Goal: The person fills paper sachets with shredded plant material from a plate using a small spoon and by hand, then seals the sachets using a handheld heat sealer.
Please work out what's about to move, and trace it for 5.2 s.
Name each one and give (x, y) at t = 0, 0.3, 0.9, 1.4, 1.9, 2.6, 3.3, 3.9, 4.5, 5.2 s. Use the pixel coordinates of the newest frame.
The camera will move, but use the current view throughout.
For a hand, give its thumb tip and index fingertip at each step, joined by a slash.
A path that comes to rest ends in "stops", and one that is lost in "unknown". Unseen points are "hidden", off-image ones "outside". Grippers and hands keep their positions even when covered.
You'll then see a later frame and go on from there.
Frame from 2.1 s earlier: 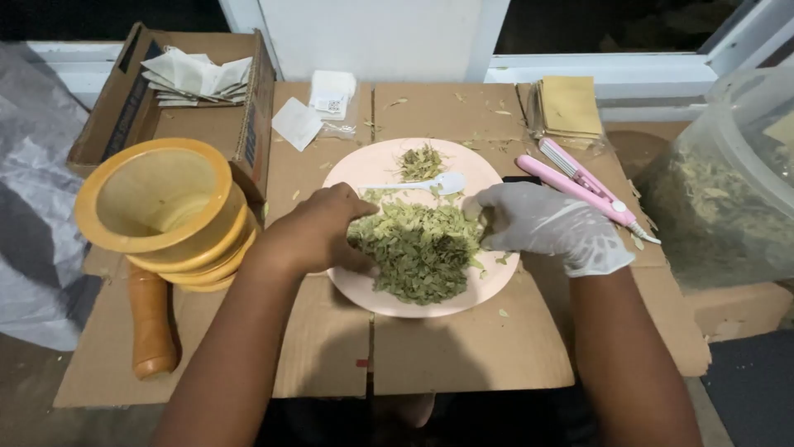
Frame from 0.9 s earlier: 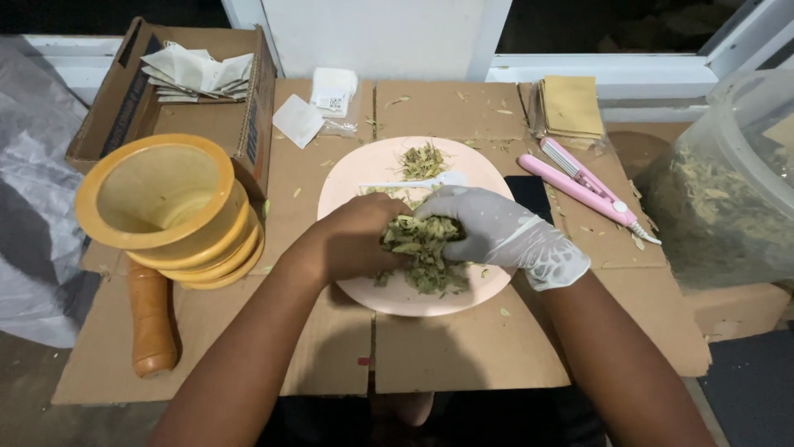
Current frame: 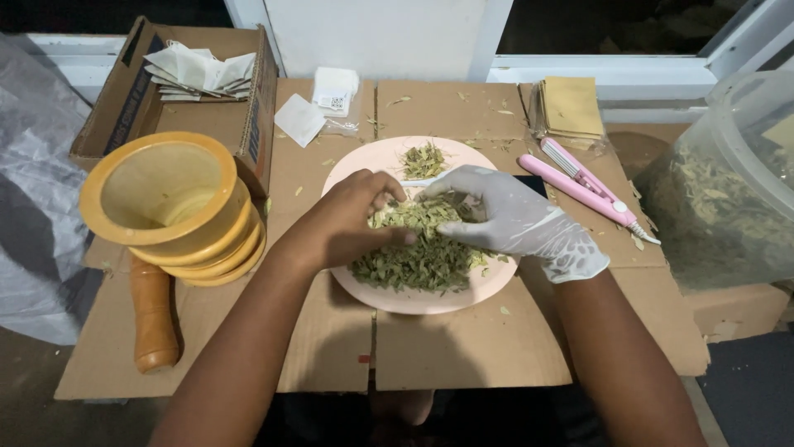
left hand: (420, 238)/(401, 205) (406, 251)/(403, 217) (393, 265)/(398, 223) (376, 270)/(379, 240) (380, 265)/(384, 233) (415, 216)/(415, 210) (407, 201)/(405, 203) (388, 203)/(394, 193) (379, 210)/(392, 201) (430, 264)/(415, 204)
right hand: (437, 230)/(420, 195) (434, 271)/(412, 198) (435, 262)/(409, 220) (438, 268)/(422, 244) (434, 262)/(423, 245) (421, 207)/(419, 192) (419, 200)/(417, 189) (434, 168)/(427, 164) (447, 198)/(434, 194) (458, 239)/(451, 225)

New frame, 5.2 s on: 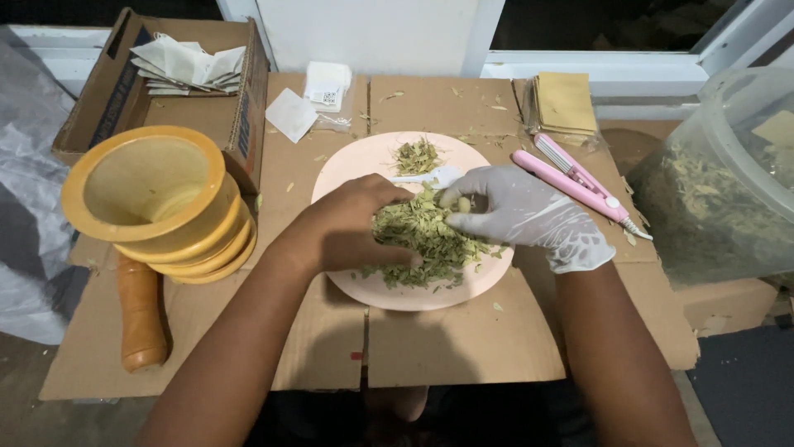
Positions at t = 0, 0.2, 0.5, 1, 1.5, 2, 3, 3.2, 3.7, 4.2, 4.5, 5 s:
white plastic spoon: (416, 179) (416, 179) (416, 179) (416, 179) (416, 179) (416, 179) (416, 179) (416, 179) (416, 179) (415, 181) (415, 177) (410, 150)
left hand: (423, 260)/(408, 200) (412, 266)/(409, 211) (410, 264)/(409, 210) (415, 209)/(419, 190) (406, 200)/(408, 196) (404, 198)/(404, 198) (395, 189)/(398, 186) (395, 189)/(398, 186) (358, 193)/(362, 178) (358, 184)/(361, 178) (362, 180)/(360, 176) (357, 162)/(360, 156)
right hand: (452, 235)/(445, 221) (463, 224)/(462, 206) (453, 234)/(454, 223) (428, 198)/(419, 175) (426, 206)/(417, 178) (430, 201)/(420, 170) (420, 183)/(408, 166) (410, 197)/(401, 180) (441, 169)/(440, 152) (435, 205)/(434, 188) (444, 192)/(440, 172) (447, 148)/(448, 126)

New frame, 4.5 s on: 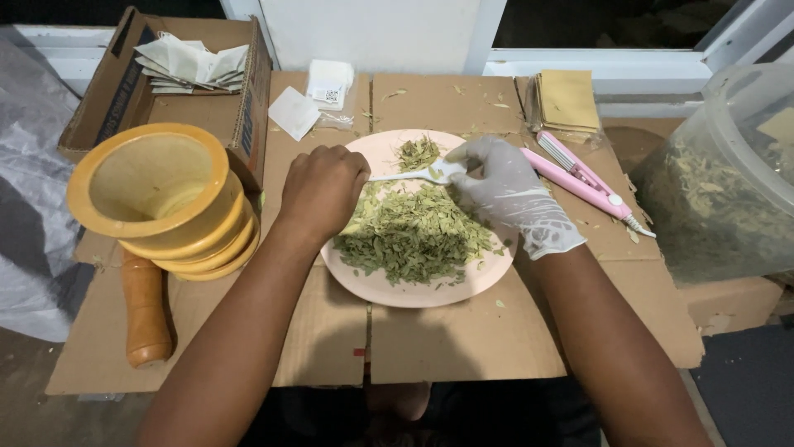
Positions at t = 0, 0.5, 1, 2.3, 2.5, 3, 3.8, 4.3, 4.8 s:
white plastic spoon: (417, 174) (412, 147) (408, 146) (408, 160) (409, 169) (414, 176) stops
left hand: (364, 178)/(362, 174) (360, 159)/(362, 154) (356, 161)/(357, 158) (357, 170)/(361, 168) (359, 176)/(363, 174) (371, 189)/(385, 182) (385, 204)/(387, 203) (376, 262)/(386, 213) (354, 267)/(367, 217)
right hand: (446, 190)/(442, 170) (449, 146)/(450, 123) (455, 194)/(428, 193) (421, 193)/(435, 180) (465, 186)/(425, 176) (464, 192)/(425, 184) (459, 215)/(428, 207) (474, 249)/(455, 213) (486, 267)/(470, 201)

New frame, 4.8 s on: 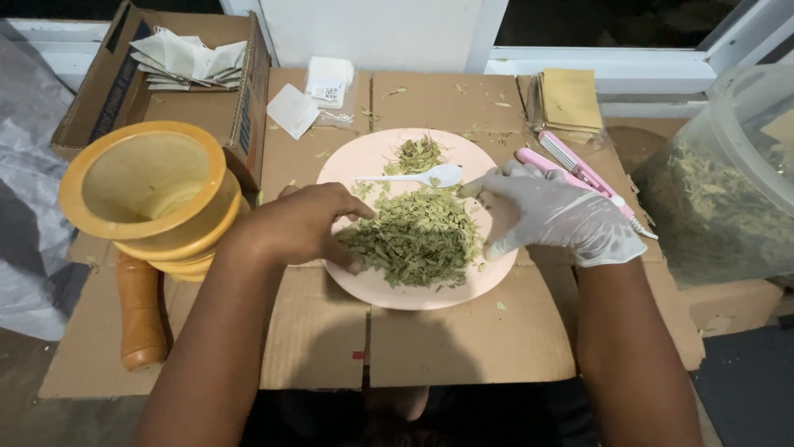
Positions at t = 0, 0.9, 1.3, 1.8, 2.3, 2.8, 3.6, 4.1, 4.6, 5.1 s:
large heap of dried green leaves: (414, 237) (415, 236) (416, 220) (418, 238) stops
left hand: (353, 269)/(367, 218) (405, 271)/(403, 209) (408, 232)/(400, 205) (404, 232)/(388, 223) (399, 228)/(400, 218) (399, 227)/(401, 212) (375, 243)/(400, 226) (369, 240)/(399, 223) (378, 264)/(397, 250) (409, 269)/(413, 256)
right hand: (487, 269)/(471, 202) (427, 273)/(406, 202) (427, 234)/(409, 197) (426, 224)/(421, 207) (439, 214)/(425, 197) (444, 219)/(430, 198) (429, 261)/(417, 236) (435, 273)/(427, 255) stops

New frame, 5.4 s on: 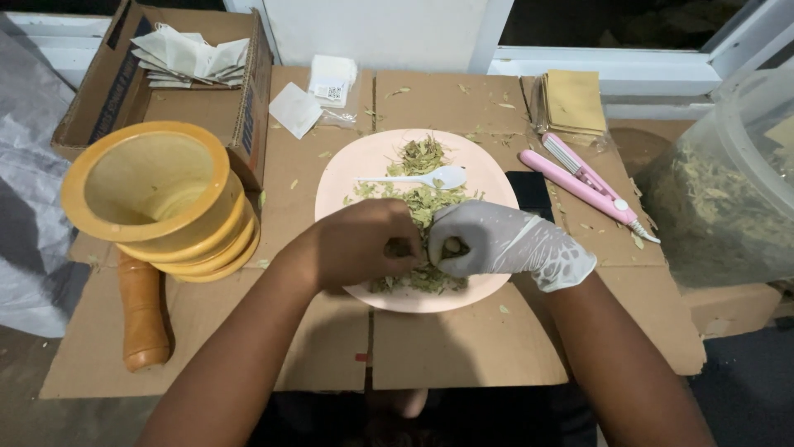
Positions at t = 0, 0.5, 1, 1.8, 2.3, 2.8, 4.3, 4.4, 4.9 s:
left hand: (418, 267)/(415, 256) (415, 272)/(417, 259) (423, 257)/(414, 252) (414, 235)/(416, 228) (403, 237)/(412, 233) (397, 232)/(409, 230) (393, 235)/(403, 223) (395, 240)/(404, 225) (404, 232)/(405, 231)
right hand: (439, 276)/(435, 256) (440, 274)/(432, 255) (441, 273)/(430, 254) (437, 256)/(427, 246) (423, 244)/(430, 224) (438, 247)/(434, 229) (434, 240)/(440, 226) (439, 238)/(443, 224) (443, 237)/(443, 224)

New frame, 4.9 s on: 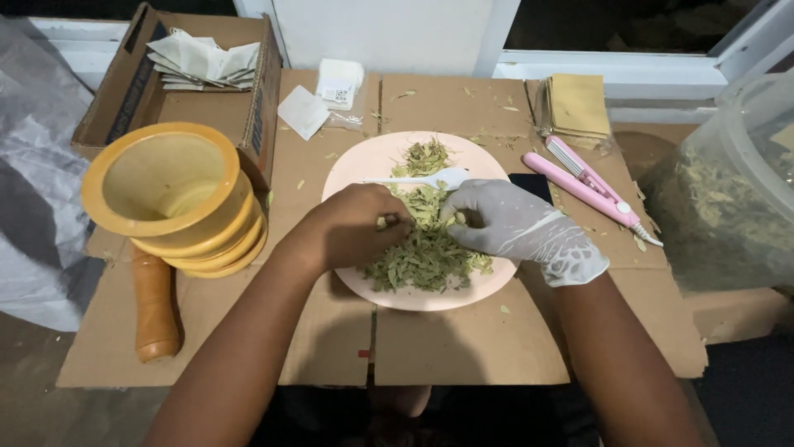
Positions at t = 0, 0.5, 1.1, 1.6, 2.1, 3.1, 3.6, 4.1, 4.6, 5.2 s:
left hand: (407, 231)/(409, 230) (388, 242)/(396, 202) (383, 242)/(389, 188) (370, 214)/(396, 176) (403, 207)/(420, 180) (404, 207)/(412, 176) (387, 194)/(395, 167) (361, 205)/(387, 192) (382, 216)/(404, 202) (366, 254)/(379, 223)
right hand: (446, 236)/(446, 223) (431, 242)/(419, 209) (436, 253)/(428, 217) (434, 250)/(427, 218) (417, 230)/(409, 208) (416, 212)/(417, 201) (419, 193)/(425, 187) (442, 175)/(429, 159) (445, 206)/(412, 197) (468, 262)/(439, 207)

